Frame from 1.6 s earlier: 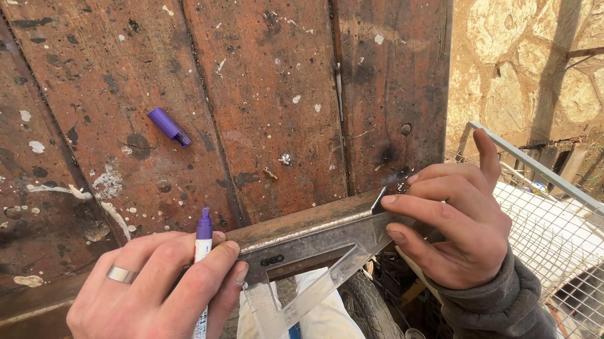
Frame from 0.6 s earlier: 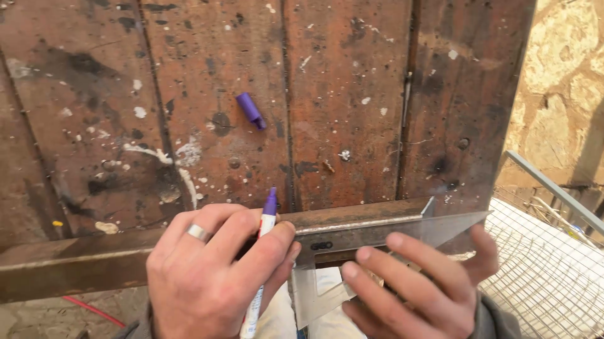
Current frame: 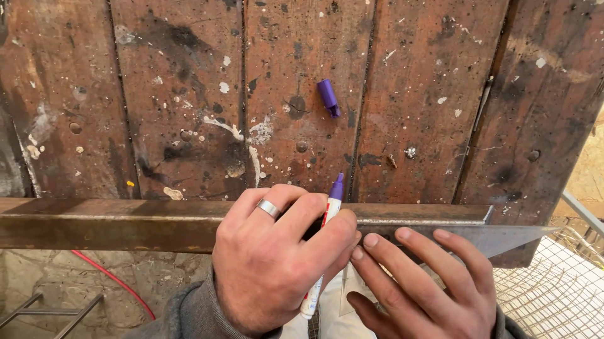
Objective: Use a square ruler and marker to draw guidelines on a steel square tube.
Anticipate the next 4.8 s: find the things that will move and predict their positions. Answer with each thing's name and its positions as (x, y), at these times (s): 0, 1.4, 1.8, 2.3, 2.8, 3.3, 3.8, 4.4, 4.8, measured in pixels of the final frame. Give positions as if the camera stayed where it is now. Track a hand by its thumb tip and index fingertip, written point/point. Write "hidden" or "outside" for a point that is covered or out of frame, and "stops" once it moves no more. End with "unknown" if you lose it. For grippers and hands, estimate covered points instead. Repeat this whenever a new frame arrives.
white marker with purple tip: (323, 250) (304, 298) (301, 288) (303, 296) (332, 270) (338, 271) (318, 294) (336, 276) (339, 253)
clear plastic set square: (415, 252) (417, 244) (417, 242) (416, 243) (415, 243) (414, 240) stops
left hand: (346, 243)/(346, 219) (327, 281)/(310, 275) (327, 270)/(318, 260) (330, 268)/(324, 252) (325, 281)/(331, 258) (332, 291)/(332, 285) (331, 272)/(330, 240) (325, 286)/(335, 280) (326, 278)/(338, 256)
right hand: (354, 284)/(360, 252) (358, 278)/(360, 246) (359, 276)/(361, 245) (358, 278)/(360, 245) (360, 277)/(357, 247) (357, 279)/(357, 244) (357, 277)/(359, 242) stops

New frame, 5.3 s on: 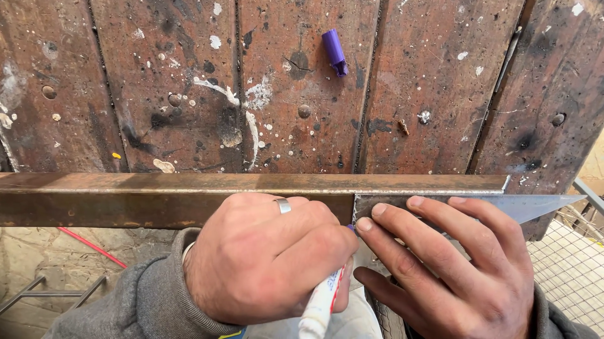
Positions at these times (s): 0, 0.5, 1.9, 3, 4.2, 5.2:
white marker with purple tip: (328, 285) (344, 234) (329, 294) outside outside (222, 220)
clear plastic set square: (432, 219) (429, 220) (426, 224) (537, 319) outside outside
rusty steel square tube: (162, 200) (162, 200) (162, 200) (162, 200) (162, 200) (30, 219)
left hand: (352, 281)/(343, 249) (333, 255)/(344, 233) (331, 284)/(333, 258) outside outside (246, 264)/(257, 204)
right hand: (365, 265)/(369, 225) (363, 266)/(367, 227) (364, 268)/(364, 231) outside outside outside

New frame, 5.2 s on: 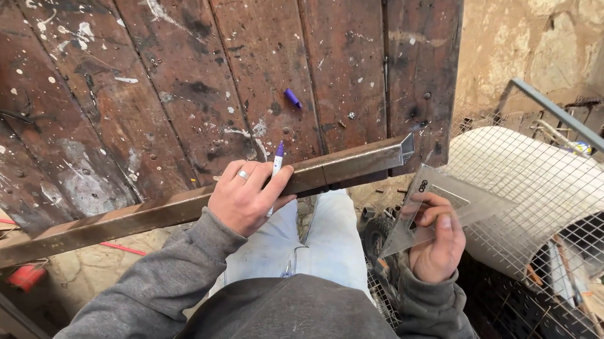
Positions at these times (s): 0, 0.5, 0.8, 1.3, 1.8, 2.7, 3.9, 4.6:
white marker with purple tip: (275, 179) (278, 178) (276, 175) (280, 179) (284, 161) (286, 157) stops
clear plastic set square: (442, 207) (437, 207) (432, 207) (481, 213) (384, 138) (377, 127) (377, 123) (377, 122)
rusty steel square tube: (189, 206) (190, 207) (190, 205) (190, 207) (201, 215) stops
left hand: (289, 196)/(287, 168) (292, 196)/(289, 164) (293, 194)/(291, 160) (292, 198)/(292, 170) (297, 169)/(301, 151) (303, 160)/(295, 155) (305, 158)/(297, 153) (306, 159)/(299, 152)
right hand: (447, 216)/(426, 222) (438, 217)/(420, 222) (432, 215)/(416, 222) (465, 199)/(465, 190) (362, 147)/(371, 135) (361, 138)/(370, 132) (362, 132)/(370, 130) (361, 133)/(371, 128)

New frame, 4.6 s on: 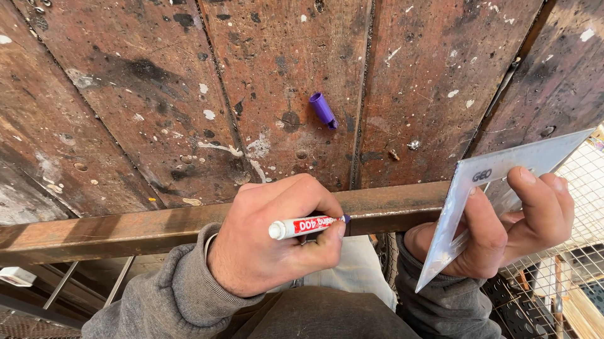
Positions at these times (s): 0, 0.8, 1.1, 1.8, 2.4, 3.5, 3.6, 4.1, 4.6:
white marker with purple tip: (310, 225) (318, 256) (308, 284) (307, 284) (307, 279) (245, 248) (240, 247) (235, 261) (248, 251)
clear plastic set square: (489, 192) (491, 192) (489, 189) (491, 191) (483, 187) (553, 271) (542, 267) (561, 265) (556, 280)
rusty steel square tube: (173, 230) (173, 230) (173, 230) (173, 230) (173, 230) (146, 205) (145, 207) (129, 216) (129, 208)
left hand: (338, 229)/(328, 219) (342, 242)/(334, 234) (337, 274)/(326, 268) (330, 245)/(330, 237) (327, 244)/(326, 236) (281, 252)/(273, 231) (264, 246)/(259, 230) (272, 272)/(262, 244) (277, 255)/(270, 227)
right hand: (450, 205)/(470, 193) (453, 203)/(469, 192) (451, 201)/(468, 188) (444, 221)/(477, 188) (439, 218)/(466, 187) (546, 251)/(554, 217) (538, 245)/(545, 223) (544, 258)/(556, 247) (549, 275)/(560, 259)

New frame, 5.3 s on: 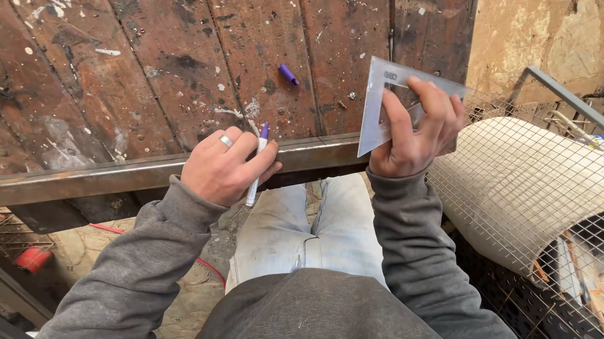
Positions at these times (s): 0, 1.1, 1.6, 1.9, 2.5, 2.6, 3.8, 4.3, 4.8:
white marker with purple tip: (258, 164) (296, 168) (297, 163) (296, 163) (283, 159) (258, 151) (298, 137) stops
clear plastic set square: (398, 102) (390, 106) (381, 103) (383, 106) (386, 108) (389, 138) (356, 126) stops
rusty steel square tube: (175, 170) (204, 159) (204, 159) (204, 159) (204, 159) (204, 159) (209, 154) stops
left hand: (276, 165)/(270, 146) (311, 155)/(309, 142) (313, 152)/(310, 140) (314, 156)/(309, 140) (308, 162)/(309, 137) (294, 152)/(288, 131) (314, 137)/(311, 110) stops
right hand: (380, 111)/(389, 94) (373, 123)/(381, 109) (360, 124)/(376, 108) (366, 124)/(377, 109) (361, 133)/(384, 112) (371, 153)/(382, 143) (339, 145)/(337, 132) (330, 136)/(328, 120) (329, 135)/(329, 119)

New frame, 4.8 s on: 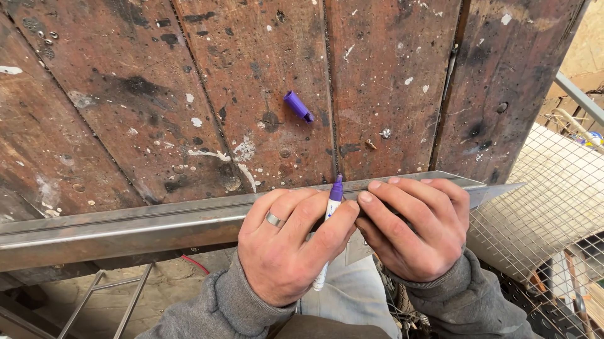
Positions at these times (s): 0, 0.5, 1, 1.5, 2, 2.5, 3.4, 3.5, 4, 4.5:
white marker with purple tip: (328, 231) (326, 232) (326, 225) (327, 225) (328, 227) (332, 229) (340, 226) stops
rusty steel square tube: (189, 223) (191, 221) (192, 219) (193, 220) (192, 221) (197, 221) (201, 216) (202, 215) (203, 214) (209, 213)
left hand: (348, 226)/(355, 200) (347, 221)/(352, 201) (349, 211)/(347, 193) (350, 213)/(348, 195) (349, 210)/(350, 195) (352, 210)/(355, 195) (347, 225)/(365, 203) (347, 224)/(366, 202) (347, 222)/(364, 202) (350, 220)/(369, 205)
right hand: (361, 207)/(364, 194) (359, 211)/(363, 197) (357, 212)/(361, 197) (358, 212)/(369, 197) (376, 222)/(378, 219) (379, 219)/(385, 216) (383, 212)/(383, 211) (383, 211)/(384, 211) (387, 211)/(388, 211) (521, 219)/(538, 214)

